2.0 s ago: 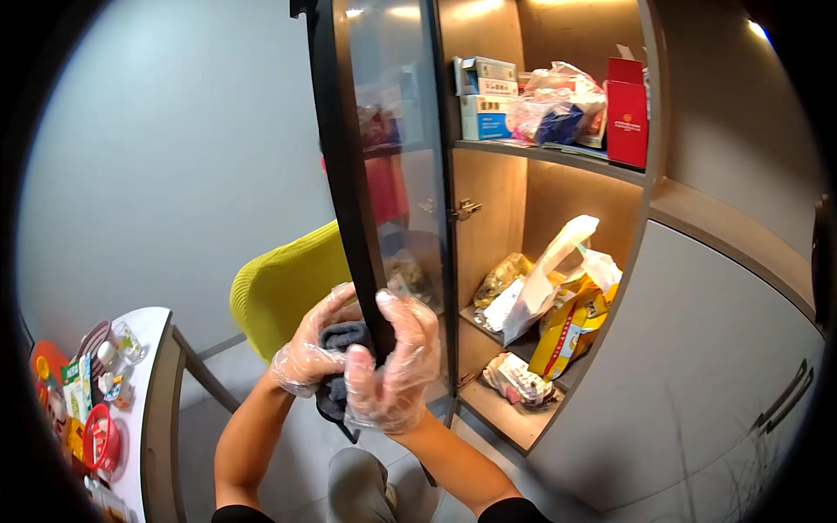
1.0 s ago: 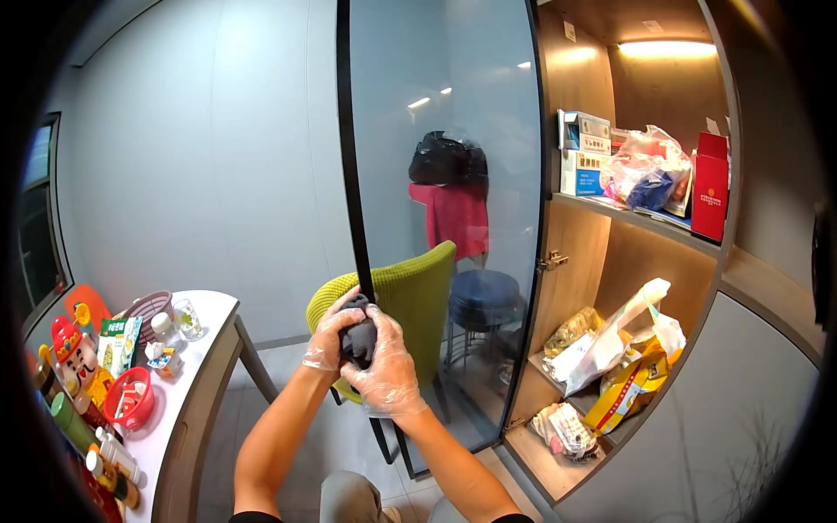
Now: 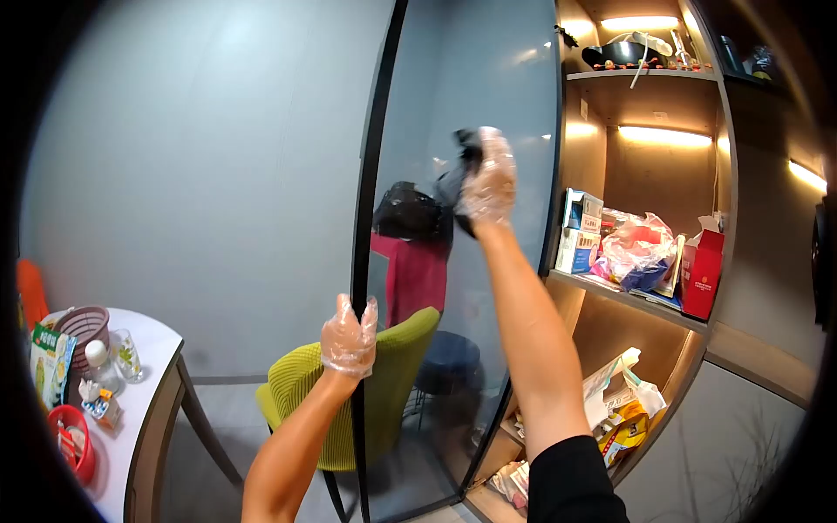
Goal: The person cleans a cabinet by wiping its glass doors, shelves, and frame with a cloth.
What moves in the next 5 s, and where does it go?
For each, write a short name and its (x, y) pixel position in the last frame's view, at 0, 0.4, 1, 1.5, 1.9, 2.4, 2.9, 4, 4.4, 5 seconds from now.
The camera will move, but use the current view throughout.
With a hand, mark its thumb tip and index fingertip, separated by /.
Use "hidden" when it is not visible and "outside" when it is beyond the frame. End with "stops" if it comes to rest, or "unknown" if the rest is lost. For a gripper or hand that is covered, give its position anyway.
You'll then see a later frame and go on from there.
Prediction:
dark gray cleaning cloth: (463, 177) (383, 203) (482, 34) outside outside outside outside outside outside outside
black-framed glass cabinet door: (451, 242) (459, 246) (469, 97) (479, 10) outside outside outside (470, 11) (471, 27) (469, 53)
left hand: (371, 303)/(351, 308) (372, 305)/(352, 310) (362, 183)/(361, 199) (393, 8)/(416, 35) outside/(407, 5) outside (413, 1)/(395, 8) (402, 5)/(397, 9) (389, 21)/(397, 11) (377, 39)/(379, 26)
right hand: (479, 162)/(483, 134) (392, 209)/(404, 156) (484, 38)/(501, 15) outside outside outside outside outside outside outside

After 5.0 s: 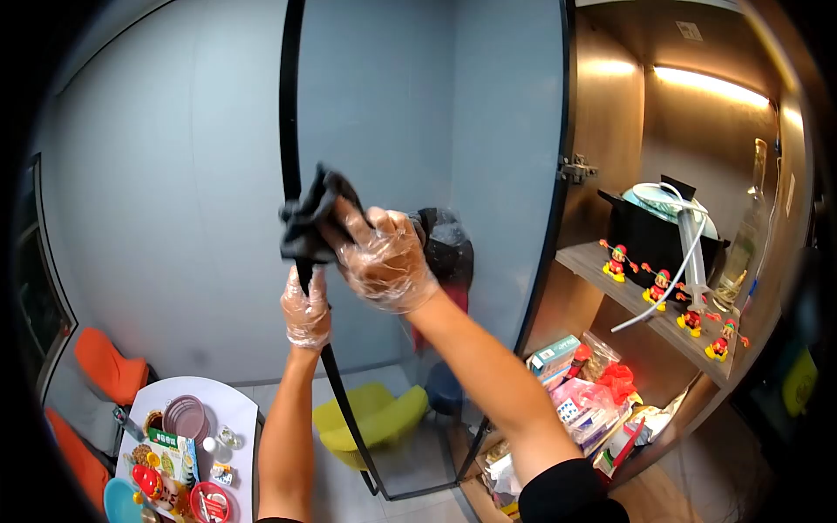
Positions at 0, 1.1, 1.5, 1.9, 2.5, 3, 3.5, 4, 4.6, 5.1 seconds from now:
dark gray cleaning cloth: (318, 220) (529, 205) (347, 321) (527, 280) (370, 347) (354, 369) (424, 234) (477, 399) (400, 332) (390, 435)
black-framed glass cabinet door: (425, 248) (417, 293) (423, 302) (420, 310) (425, 319) (422, 315) (421, 321) (424, 322) (417, 313) (414, 418)
left hand: (316, 285)/(313, 261) (323, 285)/(314, 285) (309, 290)/(325, 299) (314, 311)/(331, 337) (331, 336)/(339, 352) (323, 350)/(345, 368) (334, 357)/(343, 376) (326, 359)/(337, 374) (331, 363)/(341, 373) (352, 438)/(364, 436)
right hand: (350, 246)/(332, 213) (503, 231)/(522, 203) (370, 334)/(361, 315) (498, 293)/(513, 288) (386, 360)/(381, 344) (372, 387)/(367, 381) (419, 274)/(425, 243) (469, 385)/(478, 387) (376, 362)/(393, 337) (395, 447)/(390, 438)

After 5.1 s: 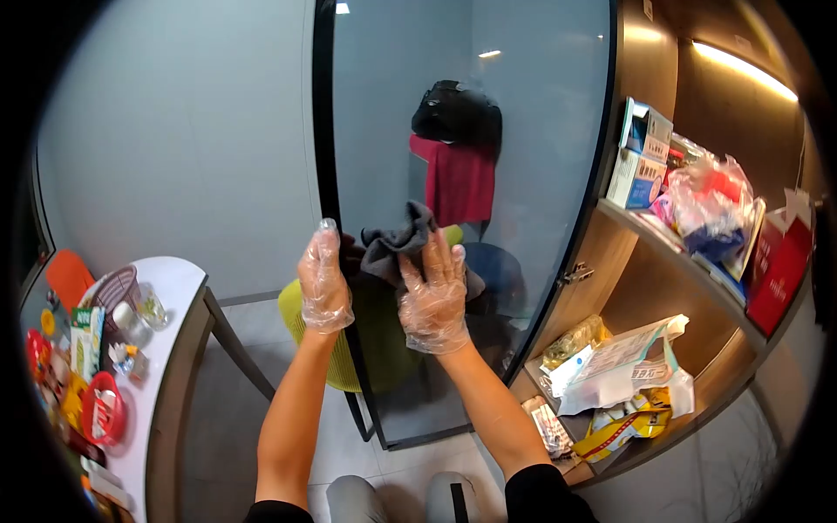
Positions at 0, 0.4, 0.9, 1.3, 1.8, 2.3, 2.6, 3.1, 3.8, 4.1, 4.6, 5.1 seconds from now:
dark gray cleaning cloth: (402, 248) (365, 285) (341, 72) (329, 319) (354, 27) (373, 292) (574, 58) (424, 353) (513, 298) (495, 332) (520, 325) (553, 302)
black-framed glass cabinet door: (458, 177) (459, 205) (460, 194) (463, 193) (466, 171) (459, 175) (452, 183) (460, 206) (445, 207) (444, 218) (441, 233) (441, 244)
left hand: (320, 223)/(347, 236) (328, 267)/(354, 288) (353, 325)/(357, 342) (361, 353)/(362, 355) (359, 354)/(361, 367) (357, 358)/(355, 349) (357, 363)/(355, 355) (359, 368)/(359, 366) (339, 368)/(349, 361) (345, 367)/(350, 362) (343, 390)/(353, 381) (344, 394)/(357, 384)
right hand: (409, 283)/(400, 253) (409, 297)/(385, 289) (370, 121)/(350, 83) (379, 325)/(345, 321) (385, 83)/(366, 40) (410, 303)/(401, 290) (551, 68)/(566, 56) (445, 362)/(437, 352) (502, 318)/(506, 295) (484, 353)/(488, 330) (515, 339)/(521, 321) (539, 315)/(564, 293)

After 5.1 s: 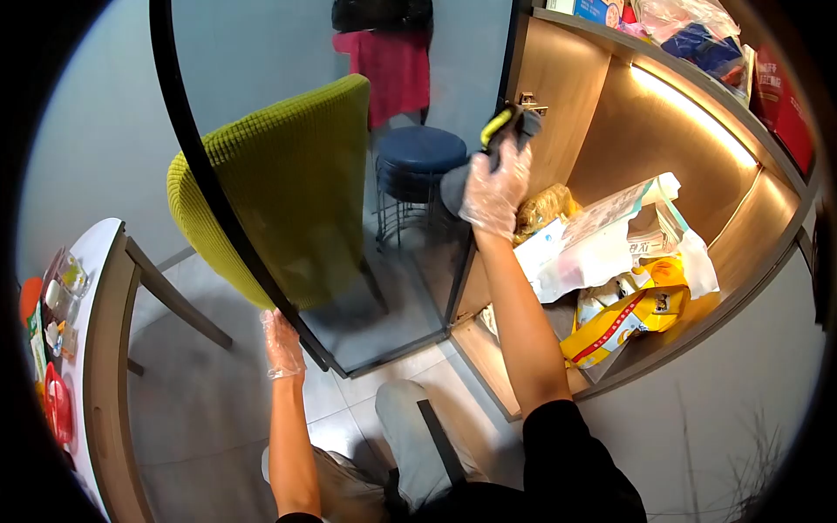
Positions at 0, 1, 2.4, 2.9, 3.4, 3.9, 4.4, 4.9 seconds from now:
dark gray cleaning cloth: (497, 144) (454, 279) (432, 346) (395, 365) (407, 364) (375, 367) (409, 363) (338, 406)
black-framed glass cabinet door: (353, 111) (357, 173) (370, 285) (367, 291) (367, 292) (366, 288) (368, 293) (371, 294)
left hand: (263, 313)/(282, 299) (273, 310)/(289, 302) (344, 360)/(334, 360) (342, 360)/(336, 360) (342, 360)/(334, 359) stops
right hand: (481, 164)/(511, 132) (443, 286)/(478, 263) (436, 341)/(452, 330) (396, 354)/(403, 352) (411, 353)/(420, 348) (377, 356)/(387, 355) (411, 353)/(418, 351) (337, 378)/(340, 379)

